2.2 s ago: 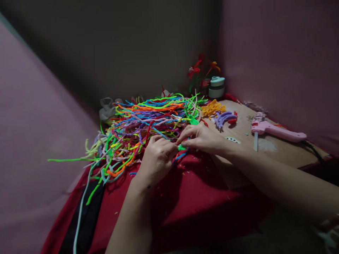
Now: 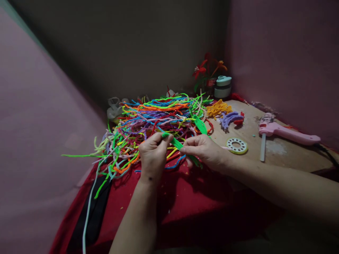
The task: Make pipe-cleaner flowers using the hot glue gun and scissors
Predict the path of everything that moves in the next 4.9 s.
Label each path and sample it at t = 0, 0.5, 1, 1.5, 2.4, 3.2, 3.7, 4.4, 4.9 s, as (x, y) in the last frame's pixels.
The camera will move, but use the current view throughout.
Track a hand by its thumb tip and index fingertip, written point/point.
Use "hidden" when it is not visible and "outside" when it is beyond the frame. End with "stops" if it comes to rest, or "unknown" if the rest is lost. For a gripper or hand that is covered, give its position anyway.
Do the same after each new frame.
green pipe-cleaner leaf: (179, 145) (181, 146) (183, 144) (179, 146) (182, 145) (189, 154) (182, 147) (178, 144) (176, 147)
left hand: (172, 137)/(171, 143) (176, 137)/(172, 148) (180, 140)/(179, 147) (172, 137)/(174, 140) (178, 137)/(178, 140) (183, 142)/(181, 142) (177, 138)/(174, 145) (181, 141)/(179, 143) (168, 134)/(166, 136)
right hand: (180, 152)/(188, 159) (177, 148)/(181, 156) (177, 149)/(183, 155) (178, 151)/(182, 161) (179, 150)/(183, 157) (177, 149)/(183, 156) (178, 153)/(182, 158) (180, 153)/(183, 161) (178, 157)/(181, 162)

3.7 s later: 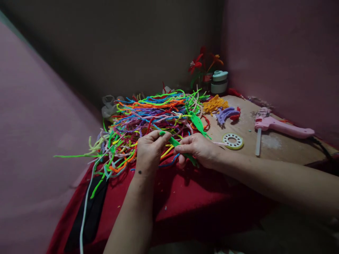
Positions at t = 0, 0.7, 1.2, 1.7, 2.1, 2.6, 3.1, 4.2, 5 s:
green pipe-cleaner leaf: (177, 145) (173, 141) (171, 145) (170, 142) (170, 141) (177, 145) (178, 146) (181, 146) (182, 147)
left hand: (172, 135)/(170, 143) (176, 139)/(175, 140) (163, 131)/(161, 134) (163, 131)/(161, 133) (171, 137)/(168, 141) (173, 138)/(170, 139) (173, 139)/(170, 141) (174, 145)/(173, 142) (176, 142)/(173, 138)
right hand: (173, 150)/(178, 155) (176, 150)/(179, 158) (174, 154)/(176, 159) (174, 152)/(174, 156) (174, 150)/(174, 155) (174, 146)/(176, 153) (175, 150)/(177, 155) (177, 143)/(179, 149) (176, 145)/(179, 148)

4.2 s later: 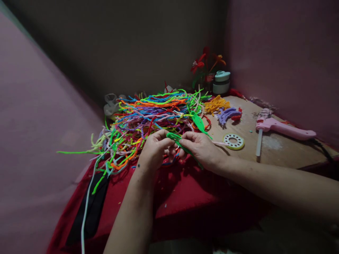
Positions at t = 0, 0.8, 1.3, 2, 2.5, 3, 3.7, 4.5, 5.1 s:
green pipe-cleaner leaf: (182, 145) (185, 146) (187, 146) (186, 154) (188, 149) (176, 143) (170, 139) (179, 125) (198, 123)
left hand: (175, 144)/(174, 140) (177, 141)/(174, 137) (178, 136)/(174, 139) (178, 141)/(179, 140) (176, 135)/(177, 138) (168, 131)/(167, 134) (169, 132)/(165, 139) (181, 134)/(175, 142) (167, 138)/(168, 140)
right hand: (177, 141)/(180, 148) (177, 144)/(180, 147) (176, 144)/(178, 147) (174, 148)/(177, 157) (177, 148)/(180, 155) (175, 152)/(178, 158) (177, 144)/(175, 150) (179, 142)/(179, 148) (202, 124)/(202, 128)

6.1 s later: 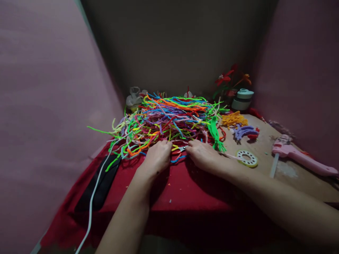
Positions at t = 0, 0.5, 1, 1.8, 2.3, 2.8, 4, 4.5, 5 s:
blue pipe cleaner: (176, 160) (179, 119) (184, 99) hidden hidden hidden hidden hidden hidden
pile of colorful pipe cleaners: (167, 123) (167, 123) (167, 123) (170, 118) (169, 114) (168, 114) (166, 114) (167, 116) (169, 115)
thin dark wire stem: hidden hidden hidden hidden hidden hidden (190, 119) (196, 136) (194, 130)
left hand: (170, 150)/(171, 151) (165, 127)/(168, 130) (166, 106)/(170, 104) (169, 140)/(173, 136) (162, 134)/(167, 138) (158, 131)/(169, 128) (165, 140)/(167, 142) (174, 142)/(174, 144) (174, 138)/(175, 139)
right hand: (191, 152)/(188, 156) (196, 139)/(189, 132) (183, 160)/(173, 155) (181, 164)/(174, 162) (181, 164)/(174, 163) (167, 152)/(162, 153) (185, 134)/(185, 134) (195, 136)/(190, 130) (192, 136)/(194, 136)

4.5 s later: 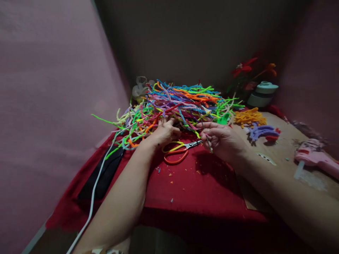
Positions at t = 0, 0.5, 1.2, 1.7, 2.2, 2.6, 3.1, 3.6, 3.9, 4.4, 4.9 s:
thin dark wire stem: (205, 133) (204, 126) (204, 132) (205, 136) (203, 135) (205, 134) (204, 138) (203, 140) (203, 140) (204, 141) (206, 141)
small cream flower stamen piece: hidden hidden hidden (183, 122) (182, 113) (185, 114) (178, 111) stops
left hand: (179, 137)/(179, 139) (179, 133)/(180, 135) (182, 136)/(185, 138) (183, 123)/(184, 121) (186, 118)/(187, 116) (189, 119)/(190, 117) (181, 116)/(183, 114) (182, 117)/(184, 115) (184, 117)/(185, 115) (187, 119)/(184, 118) (187, 120)/(186, 118)
right hand: (204, 133)/(199, 125) (201, 133)/(203, 133) (204, 129)/(202, 127) (201, 130)/(204, 132) (199, 129)/(200, 132) (200, 130)/(192, 136) (198, 137)/(189, 142) (198, 138)/(188, 144) (196, 138)/(187, 144) (196, 138)/(190, 145) (200, 137)/(192, 140)

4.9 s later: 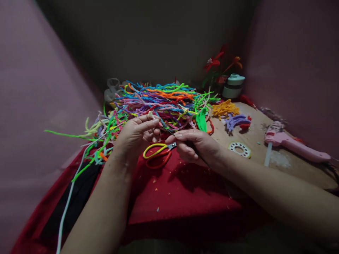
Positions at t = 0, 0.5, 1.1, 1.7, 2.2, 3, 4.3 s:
thin dark wire stem: (183, 142) (180, 143) (177, 135) (177, 129) (180, 142) stops
small cream flower stamen piece: (151, 116) (152, 116) (141, 114) (144, 114) (145, 114) (147, 115) (150, 115)
left hand: (162, 123)/(160, 120) (162, 123)/(161, 122) (150, 117)/(151, 117) (154, 119)/(154, 118) (155, 119)/(155, 118) (157, 120)/(157, 120) (160, 122)/(159, 124)
right hand: (177, 138)/(168, 143) (174, 141)/(166, 147) (173, 134)/(169, 138) (176, 127)/(170, 132) (173, 142)/(170, 150) (174, 141)/(171, 150) (170, 144)/(172, 153)

